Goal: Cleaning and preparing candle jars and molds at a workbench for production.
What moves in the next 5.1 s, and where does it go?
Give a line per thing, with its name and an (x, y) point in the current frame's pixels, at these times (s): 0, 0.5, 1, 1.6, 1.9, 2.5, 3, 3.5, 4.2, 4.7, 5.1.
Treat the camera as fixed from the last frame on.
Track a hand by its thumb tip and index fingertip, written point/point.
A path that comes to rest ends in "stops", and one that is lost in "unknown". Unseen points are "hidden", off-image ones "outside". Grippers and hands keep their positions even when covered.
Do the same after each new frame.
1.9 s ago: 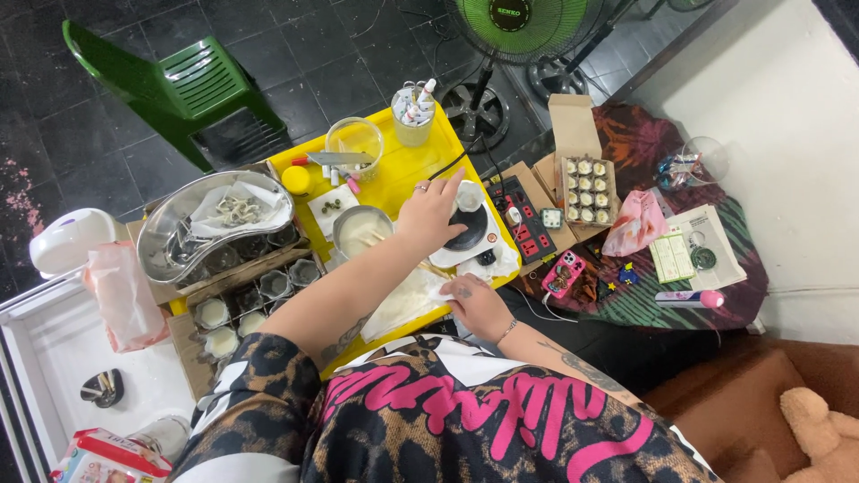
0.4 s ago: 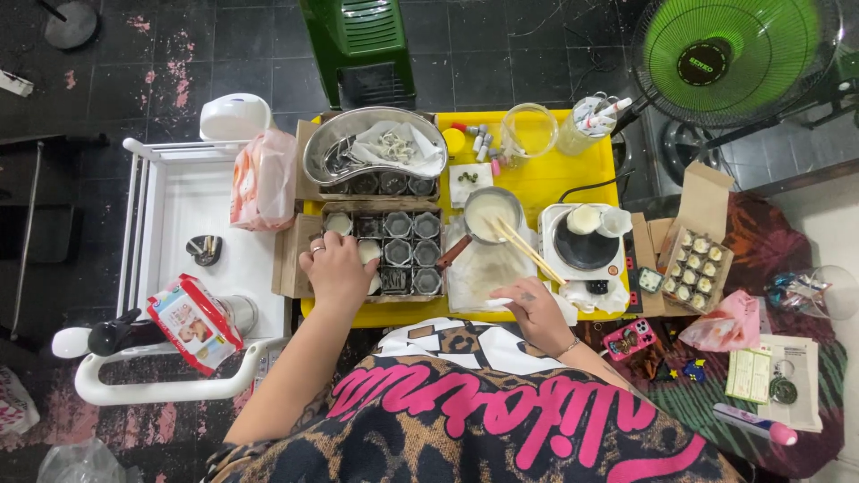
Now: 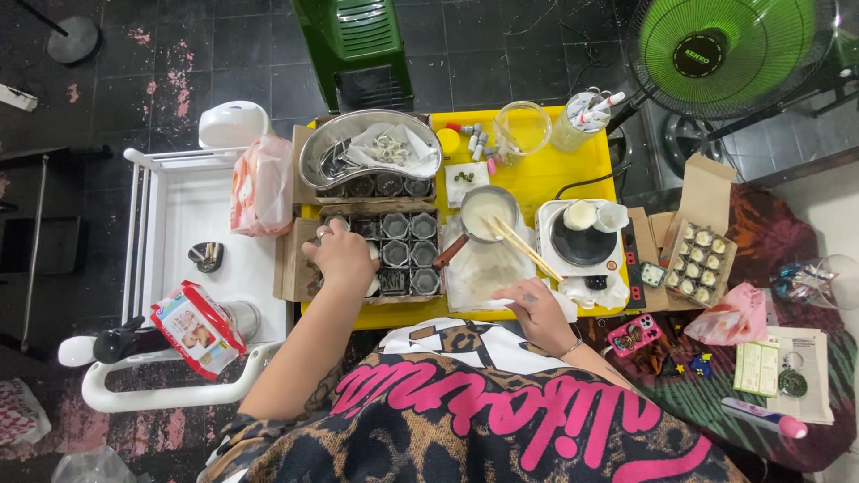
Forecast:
small glass jar of white wax: (372, 251) (368, 248) (365, 236) (437, 230) (456, 224) (476, 216) (479, 213) (478, 210) (480, 214) (481, 215) (477, 207)
left hand: (377, 268)/(354, 253) (375, 267)/(346, 249) (359, 246)/(344, 232) (421, 230)/(434, 216) (445, 231)/(447, 216) (480, 225)/(459, 209) (482, 223)/(462, 210) (480, 221)/(462, 204) (481, 233)/(465, 206) (481, 233)/(469, 206) (475, 210)/(466, 205)
right hand: (508, 305)/(497, 296) (509, 303)/(498, 295) (512, 304)/(500, 294) (517, 294)/(505, 282) (513, 291)/(506, 273) (481, 269)/(502, 232) (468, 263)/(499, 211) (472, 255)/(507, 202) (465, 268)/(492, 214) (474, 255)/(515, 200) (474, 268)/(516, 212)

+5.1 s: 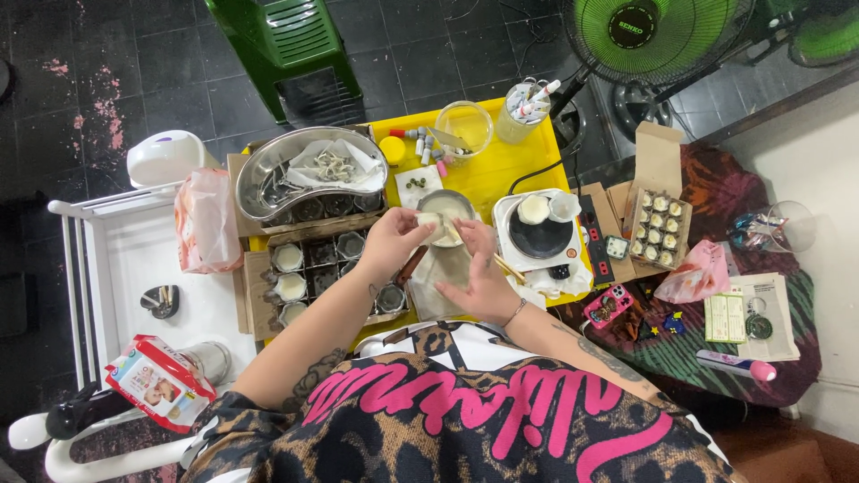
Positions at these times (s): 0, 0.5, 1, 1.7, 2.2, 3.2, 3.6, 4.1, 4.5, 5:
small glass jar of white wax: (428, 224) (432, 228) (432, 227) (436, 228) (430, 224) (434, 236) (434, 238) (435, 240) (429, 236) (439, 253)
left hand: (431, 224)/(422, 220) (438, 219)/(423, 225) (434, 216)/(420, 220) (431, 213)/(428, 218) (423, 209)/(429, 210) (441, 254)/(443, 209) (439, 260)/(449, 200) (445, 260)/(445, 196) (444, 253)/(435, 186) (442, 273)/(461, 204)
right hand: (437, 283)/(467, 224) (429, 288)/(441, 261) (436, 276)/(461, 251) (433, 287)/(447, 261) (445, 273)/(471, 244) (450, 276)/(475, 249) (439, 285)/(459, 258) (437, 288)/(454, 265) (443, 277)/(458, 246) (494, 225)/(498, 214)

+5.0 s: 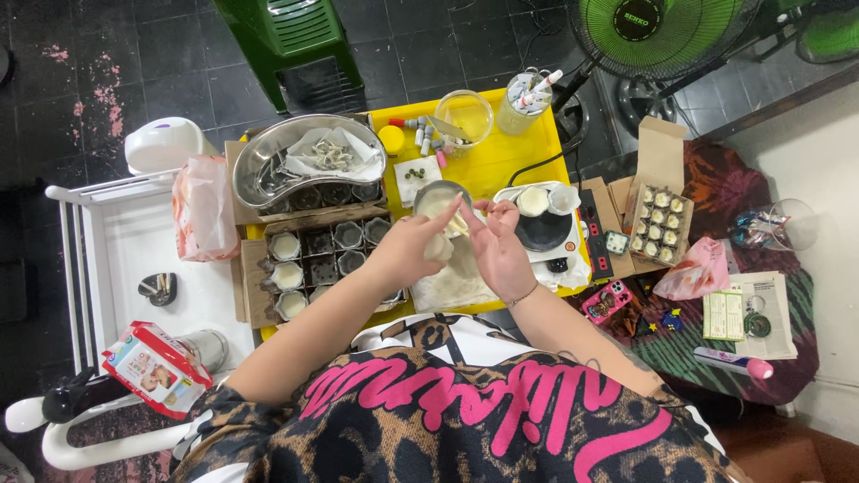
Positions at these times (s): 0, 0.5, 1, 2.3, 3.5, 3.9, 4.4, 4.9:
small glass jar of white wax: (438, 247) (434, 250) (392, 231) (384, 230) (385, 236) (388, 233) (416, 210) (425, 210)
left hand: (440, 267)/(461, 198) (430, 270)/(460, 211) (410, 247)/(375, 170) (400, 241)/(352, 178) (403, 246)/(356, 183) (406, 245)/(383, 205) (418, 203)/(416, 202) (425, 198)/(425, 200)
right hand: (494, 220)/(497, 209) (504, 213)/(503, 202) (439, 257)/(431, 226) (460, 272)/(429, 244) (433, 249)/(449, 196) (440, 263)/(458, 195) (439, 284)/(466, 227) (432, 281)/(451, 233)

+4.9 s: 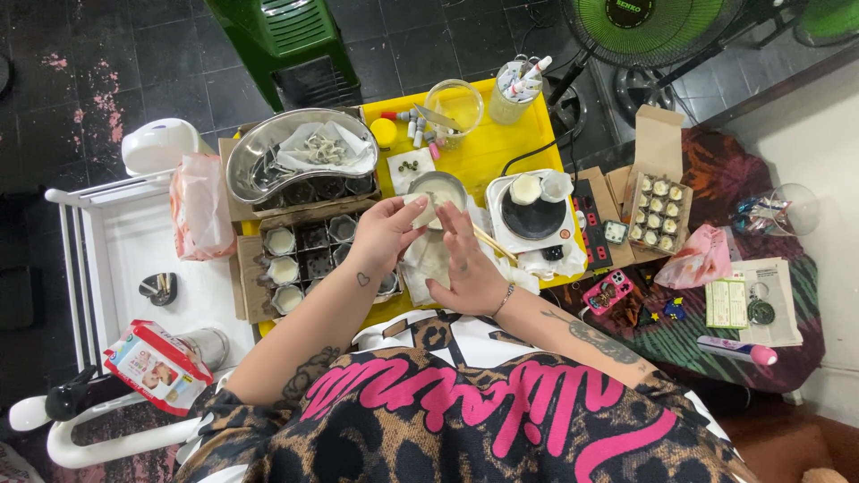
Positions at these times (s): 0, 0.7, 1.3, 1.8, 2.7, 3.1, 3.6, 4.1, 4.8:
small glass jar of white wax: (420, 209) (412, 205) (425, 209) (424, 210) (412, 210) (418, 208) (416, 207) (413, 206) (405, 199)
left hand: (420, 198)/(420, 199) (405, 185)/(412, 181) (422, 197)/(419, 196) (423, 199)/(425, 197) (406, 192)/(408, 196) (414, 200)/(418, 196) (421, 202)/(420, 195) (417, 195)/(413, 187) (398, 181)/(408, 185)
right hand: (428, 281)/(445, 233) (434, 272)/(462, 210) (430, 280)/(451, 223) (431, 267)/(451, 209) (446, 254)/(495, 180) (433, 272)/(473, 190) (430, 267)/(471, 184) (439, 251)/(478, 176) (442, 275)/(429, 261)

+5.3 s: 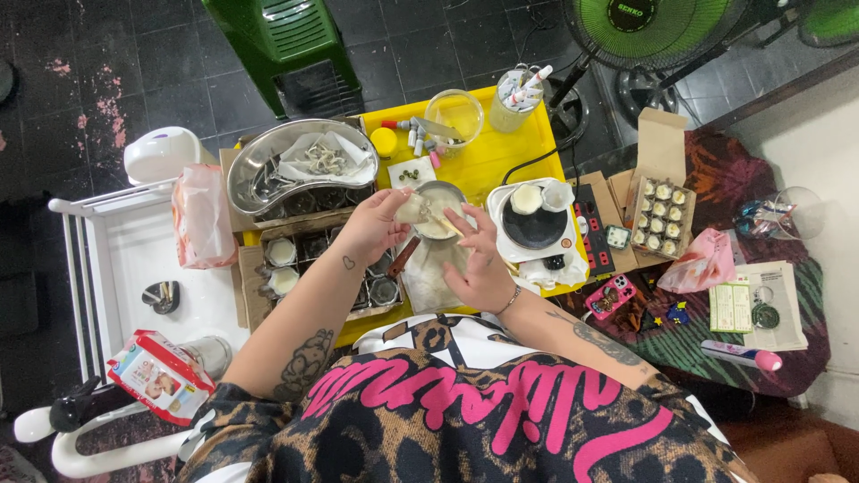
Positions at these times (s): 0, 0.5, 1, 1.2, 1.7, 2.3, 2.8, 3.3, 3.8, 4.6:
small glass jar of white wax: (411, 208) (417, 210) (419, 214) (415, 208) (408, 205) (402, 209) (414, 228) (430, 235) (451, 251) (458, 248)
white tissue wipe: (528, 286) (528, 286) (528, 286) (528, 286) (528, 286) (528, 286) (528, 286) (503, 287) (490, 282) (460, 247)
left hand: (404, 189)/(412, 196) (411, 192)/(418, 197) (413, 192)/(421, 203) (407, 186)/(417, 198) (399, 186)/(409, 194) (393, 192)/(400, 197) (416, 228)/(415, 214) (435, 251)/(432, 225) (453, 269)/(453, 240) (458, 271)/(456, 239)
right hand: (447, 263)/(461, 240) (442, 261)/(439, 252) (444, 268)/(438, 259) (446, 269)/(440, 260) (445, 268)/(458, 223) (448, 286)/(434, 270) (485, 300)/(484, 268) (507, 282)/(503, 274) (504, 261)/(500, 250) (478, 229)/(462, 230)

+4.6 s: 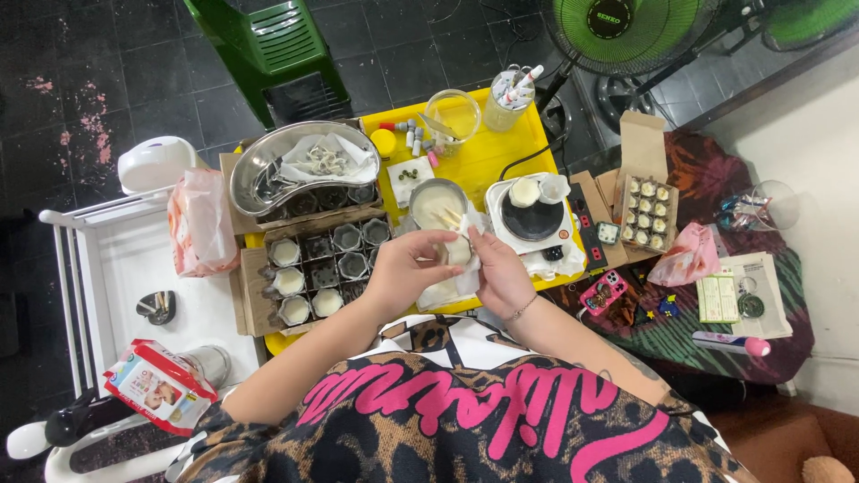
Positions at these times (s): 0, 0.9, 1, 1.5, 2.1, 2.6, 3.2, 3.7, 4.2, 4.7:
small glass jar of white wax: (456, 250) (445, 251) (436, 249) (431, 244) (432, 233) (418, 230) (423, 241) (448, 240) (461, 241) (449, 246)
white tissue wipe: (471, 241) (461, 243) (466, 231) (440, 246) (446, 238) (456, 258) (473, 247) (469, 246) (494, 252) (500, 231)
left hand: (457, 271)/(455, 240) (439, 264)/(445, 235) (428, 258)/(433, 231) (421, 248)/(427, 228) (432, 251)/(427, 221) (408, 234)/(411, 211) (410, 246)/(419, 220) (450, 255)/(447, 225) (464, 261)/(458, 228) (435, 247)/(447, 224)
right hand: (476, 230)/(460, 231) (481, 213)/(458, 210) (492, 211)/(474, 201) (457, 251)/(441, 235) (459, 240)/(441, 227) (469, 264)/(449, 245) (492, 230)/(477, 217) (457, 265)/(459, 238) (491, 244)/(480, 235) (508, 227)/(506, 210)

